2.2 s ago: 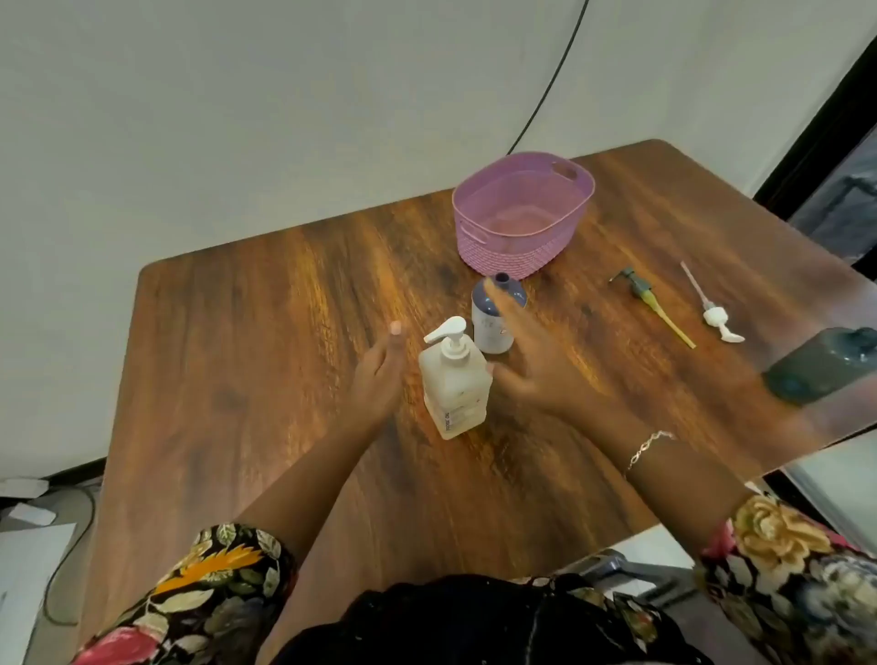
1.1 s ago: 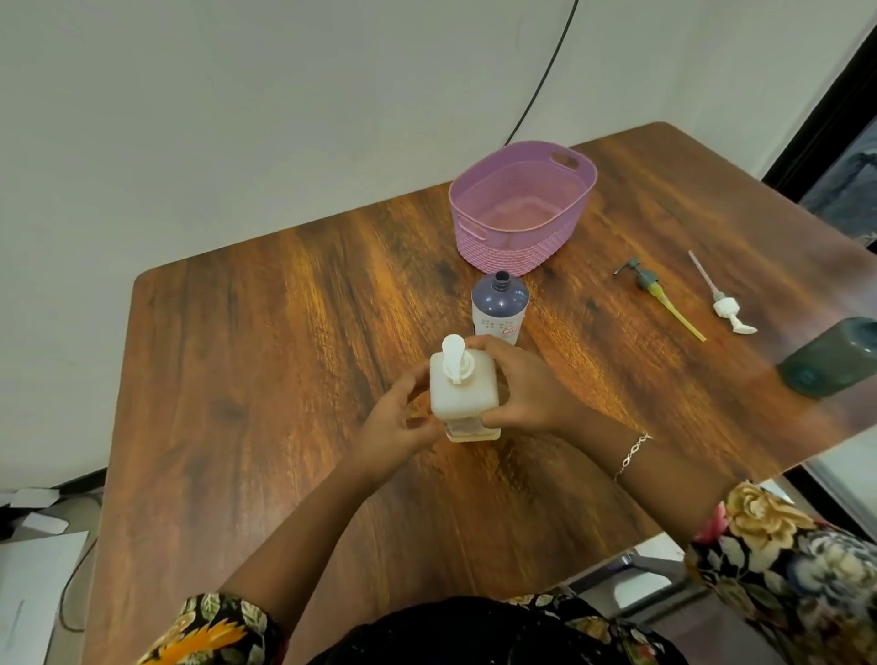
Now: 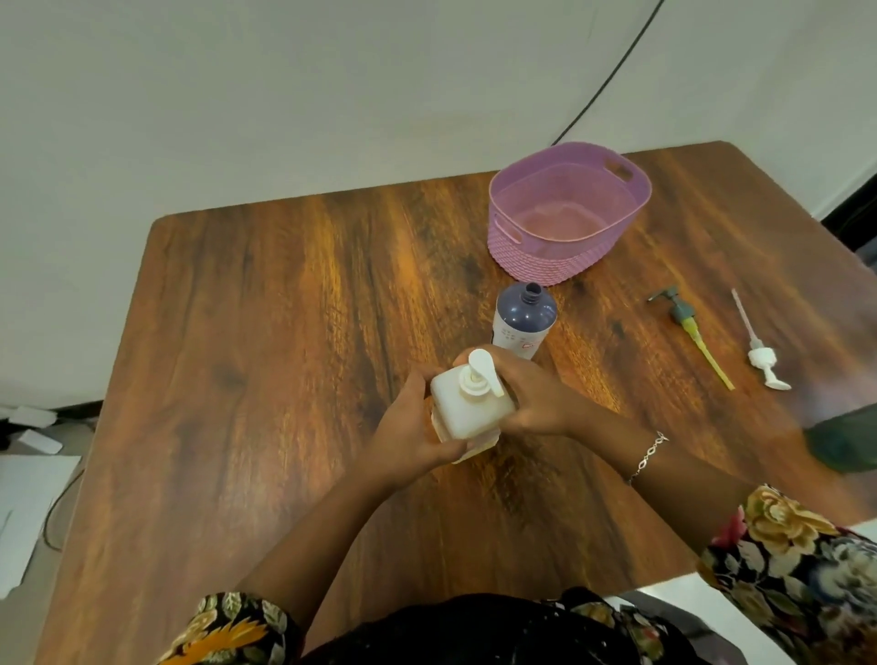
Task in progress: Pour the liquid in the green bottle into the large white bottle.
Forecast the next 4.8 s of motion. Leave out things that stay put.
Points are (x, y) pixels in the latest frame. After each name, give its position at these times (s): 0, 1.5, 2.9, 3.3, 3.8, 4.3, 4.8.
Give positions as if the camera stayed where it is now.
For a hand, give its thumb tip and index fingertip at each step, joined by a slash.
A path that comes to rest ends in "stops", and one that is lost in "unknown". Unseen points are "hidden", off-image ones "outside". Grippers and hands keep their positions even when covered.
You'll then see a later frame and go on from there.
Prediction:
large white pump bottle: (470, 407) (476, 415) (476, 415) (476, 415) (476, 415) (478, 419) (509, 431)
dark green translucent bottle: (846, 439) (846, 439) (875, 426) (752, 415) (631, 394) (599, 397) (590, 405)
left hand: (478, 442)/(455, 375) (580, 443)/(475, 432) outside (797, 452)/(738, 385) (531, 433)/(476, 406) (521, 426)/(446, 368) (547, 436)/(489, 388)
right hand: (484, 424)/(462, 361) (671, 434)/(694, 348) (845, 448)/outside (758, 463)/(799, 388) (613, 431)/(664, 371) (589, 433)/(620, 367) (580, 442)/(608, 384)

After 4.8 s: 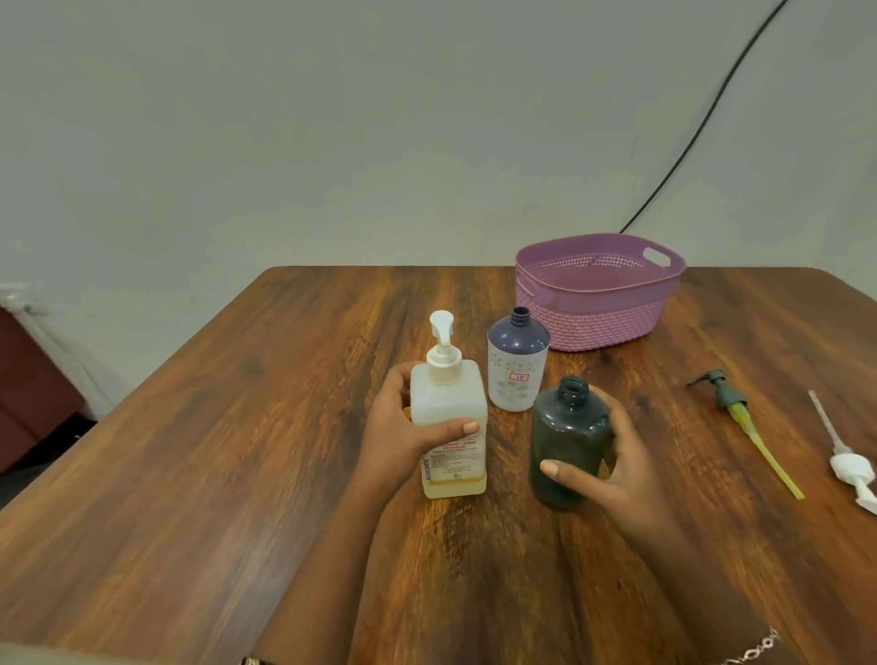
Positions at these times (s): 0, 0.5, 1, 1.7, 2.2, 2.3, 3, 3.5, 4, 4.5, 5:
dark green translucent bottle: (569, 444) (567, 443) (558, 413) (546, 367) (532, 362) (531, 360) (521, 357) (527, 355) (527, 353) (533, 359) (532, 368)
left hand: (484, 429)/(438, 371) (430, 325)/(441, 299) (472, 318)/(472, 325) (442, 255)/(484, 317) (459, 250)/(449, 321) (454, 255)/(439, 311) (450, 324)/(452, 342) (460, 311)/(443, 323) (486, 278)/(450, 328) (482, 284)/(451, 330) (475, 302)/(455, 334)
right hand: (538, 468)/(571, 394) (535, 472)/(566, 391) (525, 450)/(551, 351) (517, 415)/(531, 320) (507, 408)/(515, 309) (509, 405)/(512, 307) (498, 405)/(501, 305) (500, 403)/(504, 303) (502, 402)/(523, 318) (498, 410)/(525, 316) (505, 420)/(527, 331)

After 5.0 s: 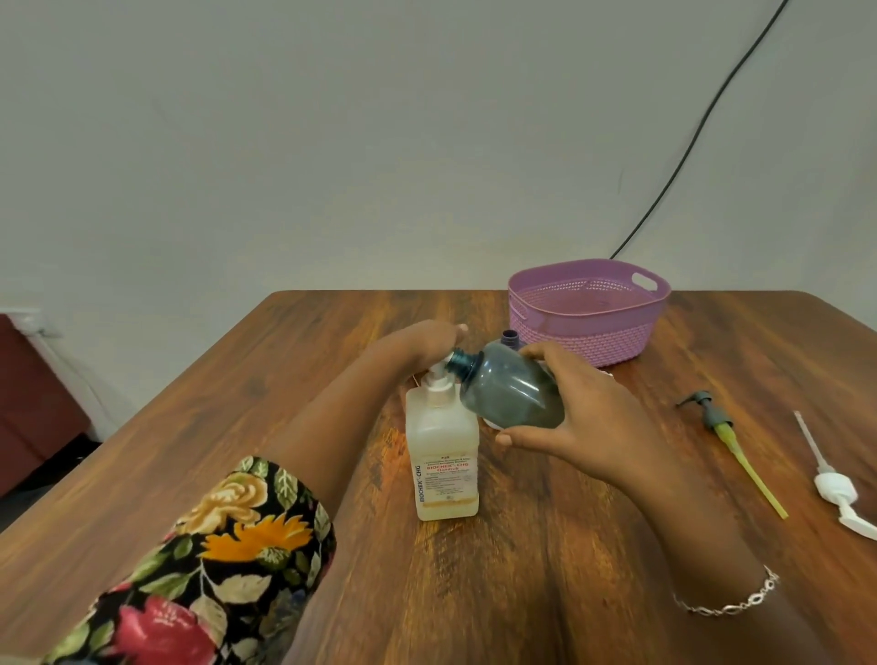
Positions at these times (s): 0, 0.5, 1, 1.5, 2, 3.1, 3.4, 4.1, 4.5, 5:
dark green translucent bottle: (510, 387) (513, 380) (518, 379) (520, 378) (521, 374) (527, 385) (529, 383) (531, 390) (531, 382) (531, 374)
left hand: (464, 325)/(447, 355) (448, 345)/(457, 363) (433, 364)/(443, 363) (466, 327)/(450, 357) (467, 302)/(439, 346) (460, 318)/(444, 351) (463, 332)/(449, 363) (455, 348)/(447, 367) (472, 345)/(452, 369) (464, 290)/(441, 335)
right hand: (488, 436)/(510, 352) (498, 428)/(515, 341) (512, 423)/(516, 337) (512, 423)/(518, 332) (515, 418)/(519, 324) (522, 431)/(532, 343) (523, 432)/(530, 340) (524, 442)/(531, 352) (521, 434)/(533, 342) (517, 430)/(529, 330)

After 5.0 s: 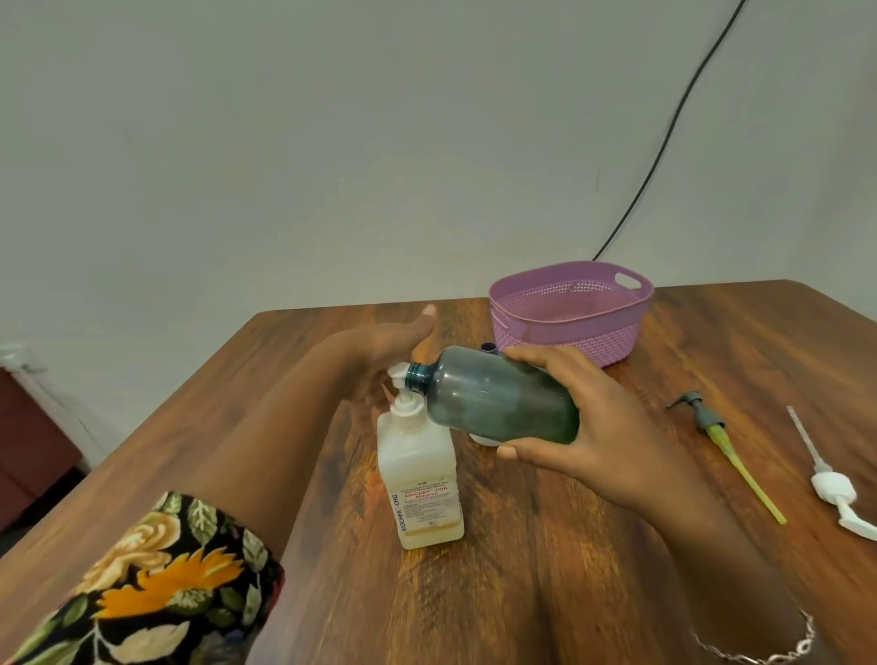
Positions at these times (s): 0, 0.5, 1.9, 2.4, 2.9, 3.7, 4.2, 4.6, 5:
left hand: (433, 307)/(416, 353) (445, 346)/(432, 383) (440, 346)/(426, 382) (448, 336)/(432, 375) (453, 334)/(435, 368) (424, 352)/(422, 383) (427, 364)/(425, 390) (433, 369)/(428, 388) (429, 357)/(421, 379)
right hand: (487, 456)/(495, 349) (492, 456)/(495, 347) (493, 445)/(499, 347) (499, 434)/(499, 343) (495, 436)/(497, 342) (494, 448)/(495, 357) (492, 447)/(492, 354) (496, 433)/(497, 339) (492, 444)/(494, 348)

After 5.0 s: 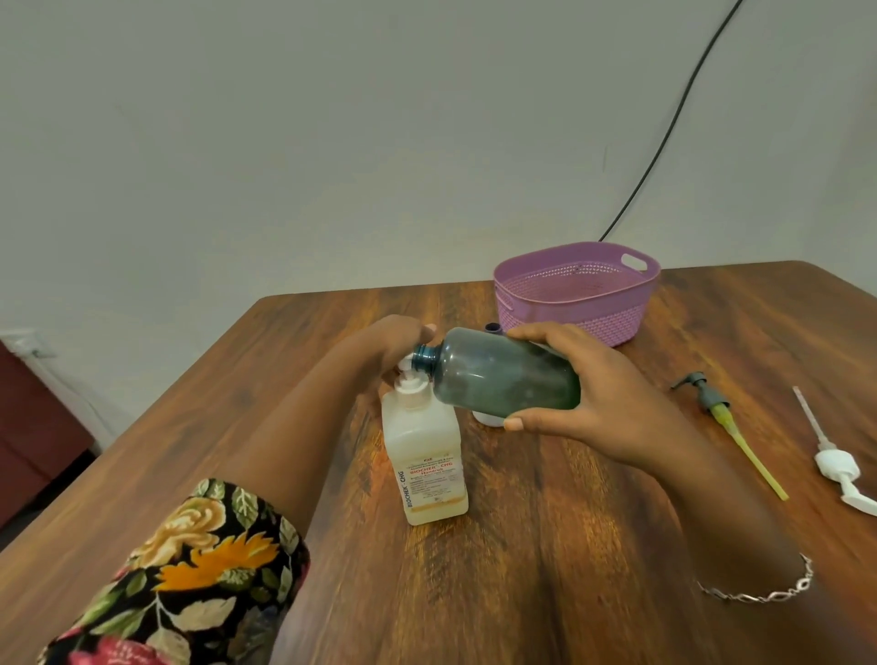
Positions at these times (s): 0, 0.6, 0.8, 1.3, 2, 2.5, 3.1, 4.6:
left hand: (433, 337)/(425, 359) (442, 325)/(428, 358) (448, 324)/(430, 359) (447, 332)/(440, 363) (432, 342)/(433, 364) (437, 346)/(437, 366) (434, 346)/(434, 366) (421, 324)/(414, 370)

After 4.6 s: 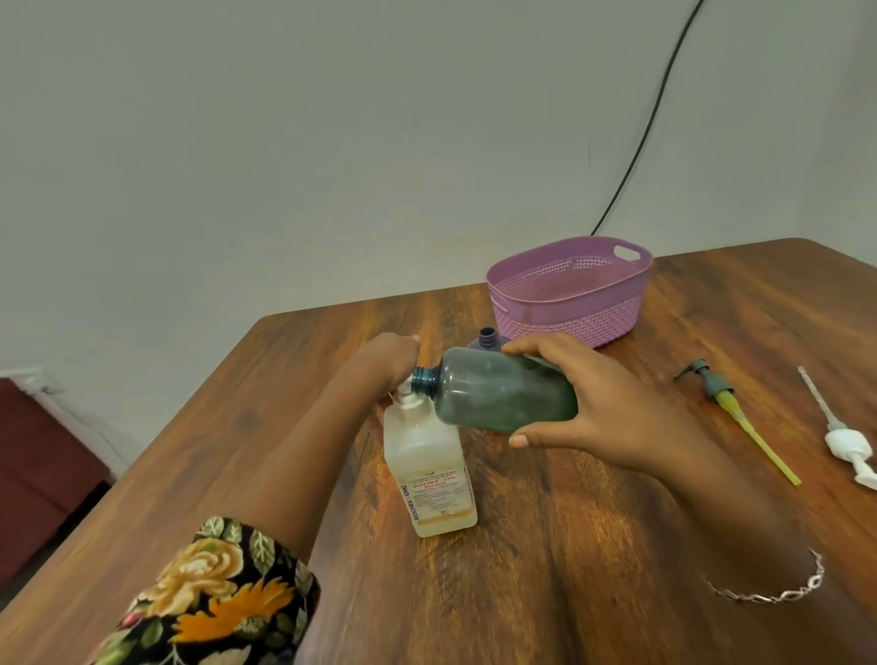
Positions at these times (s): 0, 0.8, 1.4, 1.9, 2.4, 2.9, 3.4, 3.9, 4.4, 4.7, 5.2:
left hand: (414, 335)/(410, 382) (430, 303)/(416, 343) (440, 323)/(424, 363) (423, 350)/(423, 375) (414, 355)/(416, 372) (413, 353)/(416, 374) (417, 354)/(414, 361) (406, 343)/(402, 355) (411, 356)/(409, 375) (414, 373)/(410, 373) (416, 378)/(414, 372)
right hand: (498, 439)/(490, 347) (505, 422)/(497, 330) (505, 421)/(495, 330) (507, 420)/(497, 327) (505, 423)/(494, 334) (504, 428)/(496, 340) (504, 434)/(500, 347) (504, 441)/(502, 353) (505, 440)/(499, 355) (506, 429)/(499, 339) (507, 423)/(501, 335)

